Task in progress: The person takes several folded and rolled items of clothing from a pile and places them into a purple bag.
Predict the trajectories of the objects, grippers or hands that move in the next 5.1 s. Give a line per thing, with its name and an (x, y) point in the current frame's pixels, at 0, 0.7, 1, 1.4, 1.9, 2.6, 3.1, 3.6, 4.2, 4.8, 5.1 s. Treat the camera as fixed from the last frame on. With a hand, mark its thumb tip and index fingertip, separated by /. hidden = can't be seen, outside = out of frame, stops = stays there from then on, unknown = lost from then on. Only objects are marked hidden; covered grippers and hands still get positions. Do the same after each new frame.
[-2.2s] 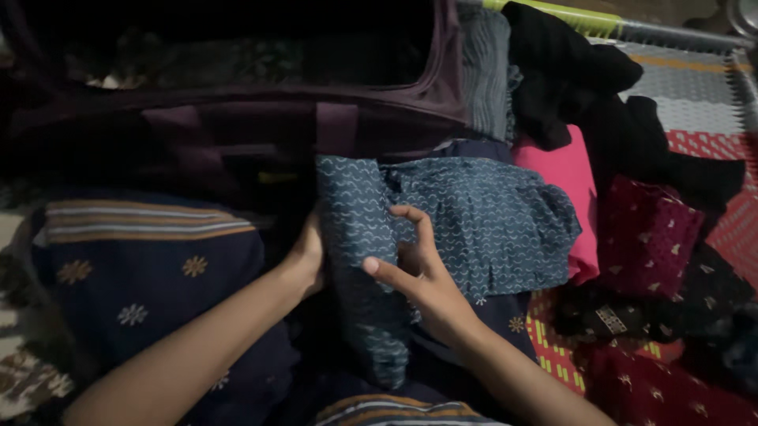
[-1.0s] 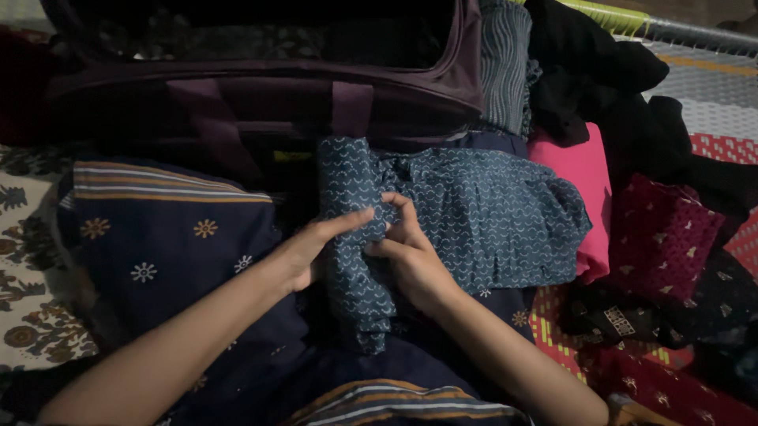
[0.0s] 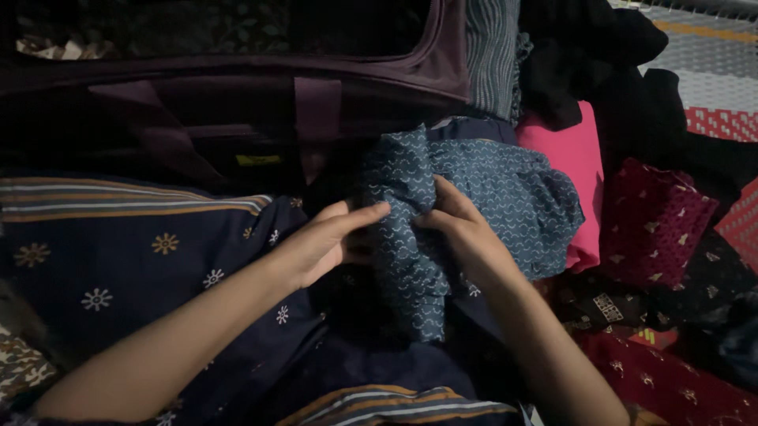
blue wave-patterned garment: (450, 222) (486, 204) (501, 197) (519, 199) (509, 203) (520, 182) (685, 151) hidden outside outside outside
purple duffel bag: (231, 73) (231, 73) (231, 73) (231, 73) (231, 73) (231, 73) (231, 73) (231, 73) (127, 4) outside outside
left hand: (377, 206)/(363, 208) (420, 239)/(372, 183) (413, 234)/(406, 175) (417, 208)/(432, 168) (436, 224)/(444, 194) (430, 227)/(447, 190) (451, 217)/(473, 168) (306, 140)/(395, 132) outside (263, 47)/(209, 87) (264, 50)/(207, 90)
right hand: (426, 217)/(433, 178) (387, 229)/(418, 172) (394, 229)/(454, 153) (449, 202)/(481, 141) (479, 194)/(495, 157) (450, 225)/(506, 166) (652, 205)/(705, 147) (437, 174)/(492, 122) outside (333, 46)/(326, 33) (319, 43)/(304, 17)

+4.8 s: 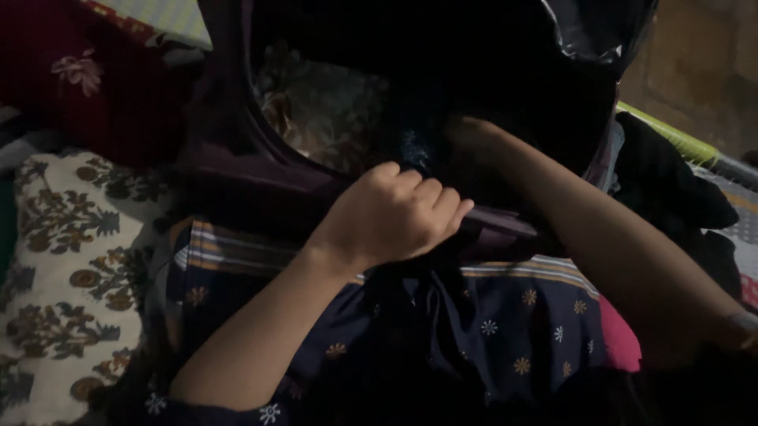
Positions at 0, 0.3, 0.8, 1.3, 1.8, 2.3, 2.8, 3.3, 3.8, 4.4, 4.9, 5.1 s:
blue wave-patterned garment: (417, 128) (397, 131) (393, 118) (389, 118) (393, 129) (395, 127) (445, 147) (445, 147) (445, 147) (445, 147) hidden hidden
purple duffel bag: (415, 130) (410, 118) (409, 120) (409, 112) (418, 120) (420, 118) (506, 213) stops
left hand: (465, 201)/(410, 219) (465, 203)/(408, 221) (471, 198)/(411, 214) (477, 206)/(412, 222) (477, 209)/(415, 221) (470, 212)/(414, 225) (532, 298)/(530, 286) (534, 324)/(529, 319) (515, 321)/(522, 320) (529, 336)/(541, 332) (533, 342)/(537, 331) (529, 326)/(534, 324)
right hand: (439, 147)/(432, 132) (429, 143)/(420, 118) (384, 183)/(358, 144) (361, 179)/(355, 123) (413, 194)/(391, 159) (423, 197)/(398, 168) (725, 228)/(722, 232) (656, 337)/(647, 323) (646, 318)/(638, 307) (613, 257)/(617, 246) outside outside

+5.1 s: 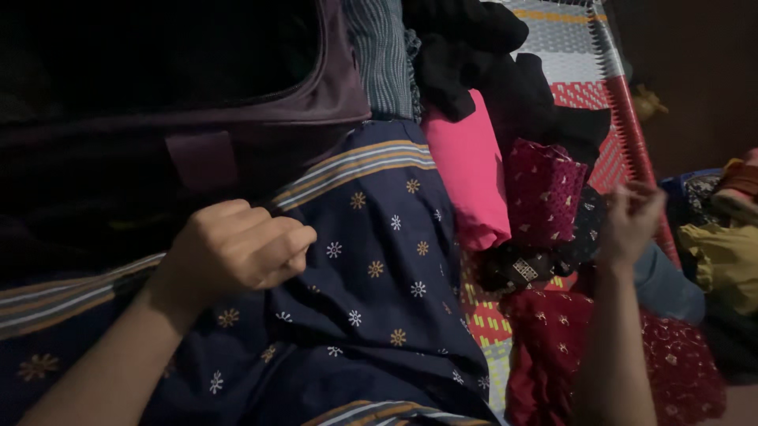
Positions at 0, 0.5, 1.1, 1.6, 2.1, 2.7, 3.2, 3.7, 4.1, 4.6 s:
magenta patterned garment: (545, 193) (552, 189) (640, 195) (422, 202) (372, 224) (448, 196) (413, 204) (419, 202) (414, 204) (395, 219)
left hand: (307, 237)/(305, 233) (305, 236)/(309, 232) (326, 238)/(305, 239) (300, 212)/(359, 214) (322, 226)/(336, 214) (278, 190)/(318, 187) (300, 196)/(323, 191) (308, 209)/(319, 210) (321, 238)/(331, 223) (340, 294)/(339, 187)
right hand: (620, 189)/(629, 184) (526, 206)/(598, 180) (625, 201)/(629, 185) (431, 201)/(402, 183) (454, 191)/(441, 166) (503, 208)/(508, 182) (419, 222)/(425, 190) (325, 268)/(329, 206) (342, 262)/(323, 232) (412, 306)/(389, 258)

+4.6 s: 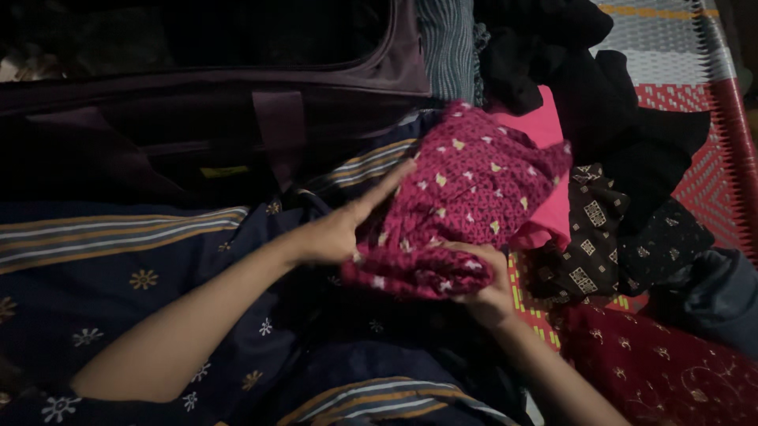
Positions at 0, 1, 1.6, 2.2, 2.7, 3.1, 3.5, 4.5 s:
magenta patterned garment: (462, 204) (478, 183) (484, 171) (488, 163) (498, 167) (515, 177) (520, 187) outside
left hand: (399, 266)/(412, 162) (427, 252)/(431, 233) (388, 195)/(392, 178) (400, 235)/(412, 213) (404, 243)/(416, 220) (406, 254)/(421, 227) (401, 255)/(417, 226) (398, 283)/(423, 252)
right hand: (465, 296)/(447, 245) (406, 274)/(417, 240) (449, 227)/(468, 193) (495, 135)/(501, 121) (507, 114)/(513, 126) (503, 169)/(505, 118) (507, 162)/(522, 140) (221, 10)/(179, 33)

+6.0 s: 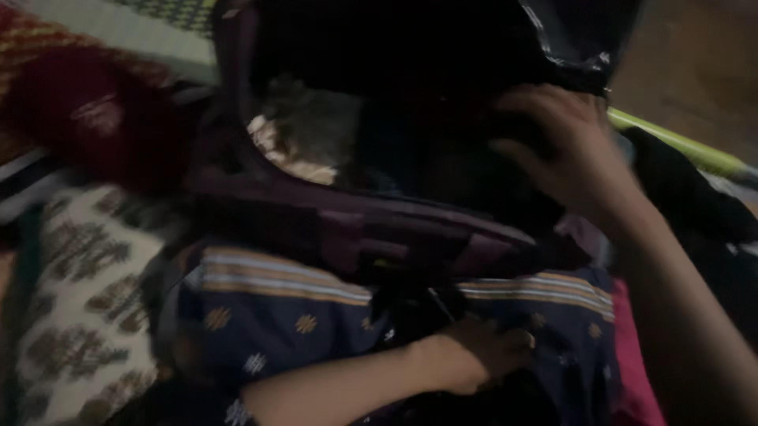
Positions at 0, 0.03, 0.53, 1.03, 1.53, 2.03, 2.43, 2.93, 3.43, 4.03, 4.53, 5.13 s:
maroon floral garment: (97, 121) (97, 121) (97, 121) (80, 110) (58, 104) (271, 178) (505, 261) (549, 345) (553, 336) (669, 368) (620, 325) (598, 325)
left hand: (498, 383)/(526, 363) (498, 382)/(528, 364) (285, 311)/(315, 277) (99, 120)/(34, 140) (93, 126)/(6, 134) unknown
right hand: (507, 150)/(509, 109) (526, 151)/(529, 119) (623, 197)/(621, 200) (657, 239)/(652, 236) (633, 268)/(632, 268) (632, 291)/(630, 284) (713, 383)/(617, 317) (665, 367)/(609, 335) (659, 389)/(668, 363) outside (735, 365)/(745, 359) (520, 352)/(550, 293)

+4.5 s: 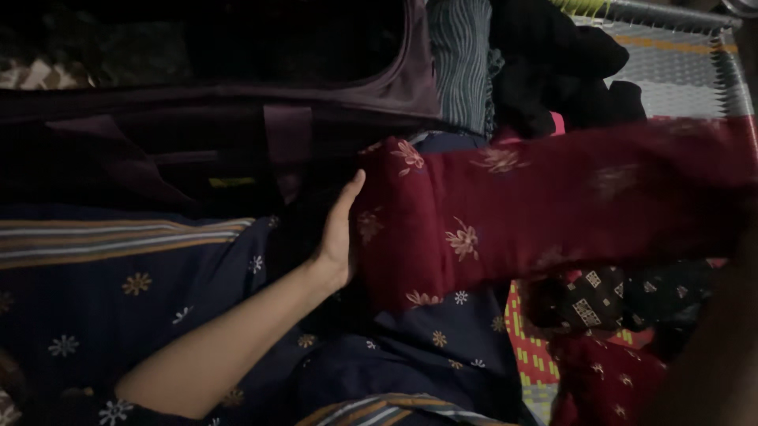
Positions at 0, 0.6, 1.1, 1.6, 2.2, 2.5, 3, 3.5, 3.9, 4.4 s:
maroon floral garment: (521, 213) (480, 216) (423, 222) (396, 217) (385, 220) (376, 219) (397, 211) (410, 210) (416, 218) (404, 218)
left hand: (351, 169)/(388, 177) (317, 176)/(343, 184) (272, 156)/(324, 172) (226, 149)/(296, 164) (230, 151)/(263, 193) (225, 144)/(299, 158) (218, 145)/(323, 154) (261, 177)/(284, 180) (305, 217)/(277, 202) (220, 188)/(238, 190)
right hand: (639, 231)/(648, 223) (360, 250)/(399, 183) (286, 255)/(313, 182) (270, 240)/(288, 182) (242, 282)/(285, 175) (378, 193)/(375, 189) (397, 178)/(382, 183) (393, 172)/(370, 169) (395, 178)/(370, 171) (387, 193)/(367, 189)

